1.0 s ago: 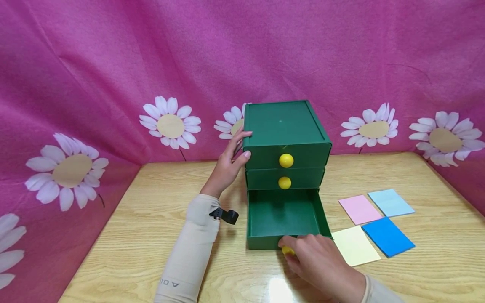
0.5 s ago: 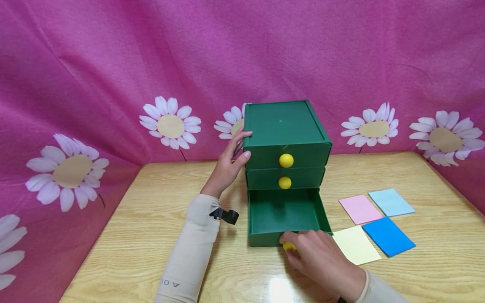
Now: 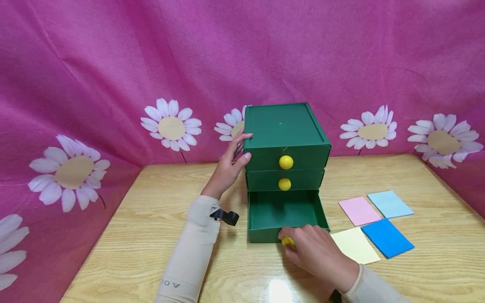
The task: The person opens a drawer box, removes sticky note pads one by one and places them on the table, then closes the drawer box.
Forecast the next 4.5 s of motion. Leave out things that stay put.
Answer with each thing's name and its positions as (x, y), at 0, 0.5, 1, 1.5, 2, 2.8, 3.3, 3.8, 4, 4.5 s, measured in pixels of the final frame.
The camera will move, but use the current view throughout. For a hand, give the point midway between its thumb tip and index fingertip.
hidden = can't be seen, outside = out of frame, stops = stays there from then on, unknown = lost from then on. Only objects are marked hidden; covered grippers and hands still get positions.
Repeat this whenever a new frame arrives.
green plastic drawer with yellow knob: (281, 224) (279, 218) (277, 214) (276, 209) (274, 206) (273, 202) stops
right hand: (284, 241) (282, 233) (281, 225) (281, 217) (280, 211) (280, 206) (279, 204) stops

